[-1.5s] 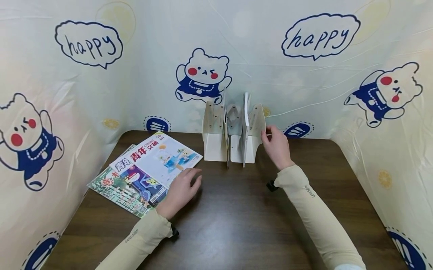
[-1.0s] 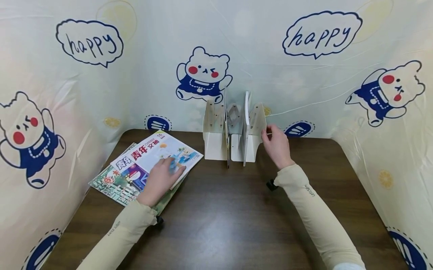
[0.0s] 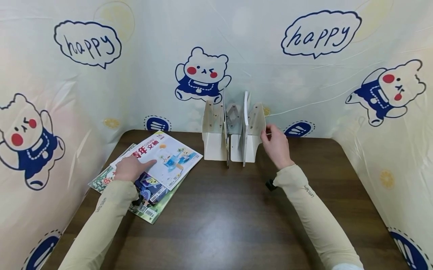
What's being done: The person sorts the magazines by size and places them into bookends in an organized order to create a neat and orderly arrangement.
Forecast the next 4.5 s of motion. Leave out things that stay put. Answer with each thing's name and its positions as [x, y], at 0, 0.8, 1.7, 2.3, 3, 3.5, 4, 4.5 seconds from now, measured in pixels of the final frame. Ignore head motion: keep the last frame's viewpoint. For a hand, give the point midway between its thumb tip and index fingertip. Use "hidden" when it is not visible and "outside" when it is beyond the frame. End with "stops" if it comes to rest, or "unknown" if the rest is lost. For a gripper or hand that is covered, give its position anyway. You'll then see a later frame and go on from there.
white magazine with red title: [166, 158] [164, 158] [159, 159] [158, 160] [156, 154] [156, 150] [159, 149] [165, 150]
left hand: [138, 166] [135, 166] [134, 161] [136, 156] [136, 147] [138, 144] [145, 143] [152, 147]

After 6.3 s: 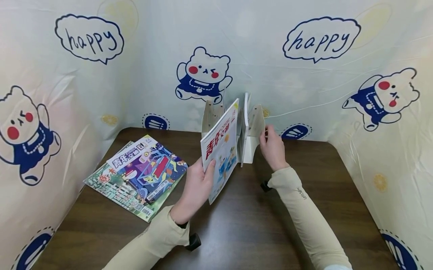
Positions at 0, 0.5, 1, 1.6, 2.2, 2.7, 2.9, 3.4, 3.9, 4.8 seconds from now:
white magazine with red title: [222, 150] [229, 139] [228, 134] [233, 128] [231, 127] [232, 123] stops
left hand: [211, 155] [218, 149] [218, 147] [224, 141] [221, 137] [225, 134] [225, 132] [224, 127] stops

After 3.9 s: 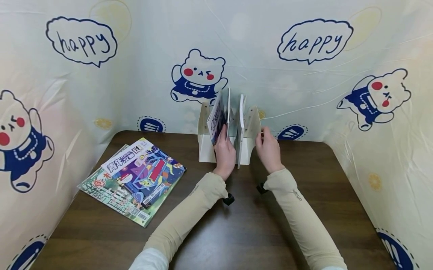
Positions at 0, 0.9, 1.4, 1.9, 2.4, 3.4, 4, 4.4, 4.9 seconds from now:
white magazine with red title: [228, 124] [226, 125] [222, 125] [221, 129] stops
left hand: [220, 130] [222, 130] [214, 134] [210, 144] [200, 150] [173, 155] [156, 158] [145, 163] [134, 167]

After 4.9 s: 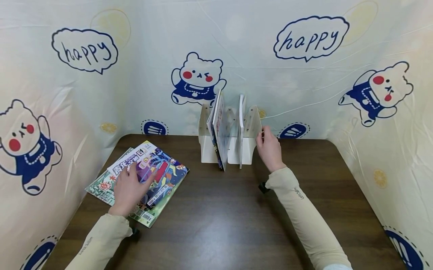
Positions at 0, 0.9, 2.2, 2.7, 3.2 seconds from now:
purple illustrated magazine: [149, 174] [149, 174] [148, 173] [149, 172] [141, 179]
left hand: [138, 169] [124, 176] [123, 183] [125, 179] [122, 178]

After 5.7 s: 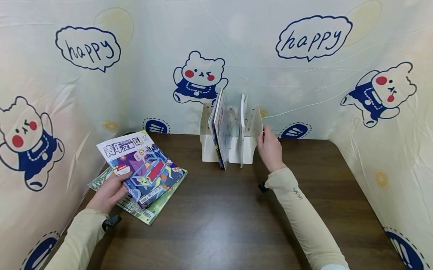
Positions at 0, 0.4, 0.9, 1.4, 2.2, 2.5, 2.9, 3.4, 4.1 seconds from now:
purple illustrated magazine: hidden hidden hidden [139, 160] [140, 156] [141, 154] [142, 154] [149, 155] [160, 157]

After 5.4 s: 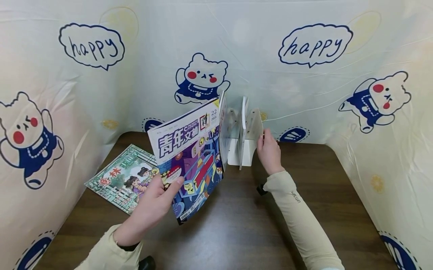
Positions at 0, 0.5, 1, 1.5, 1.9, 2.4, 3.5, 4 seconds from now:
purple illustrated magazine: [191, 160] [202, 158] [213, 153] [218, 147] [222, 142] [226, 137] [232, 126] [238, 125]
left hand: [178, 166] [190, 163] [201, 160] [207, 154] [212, 150] [217, 144] [223, 134] [227, 132]

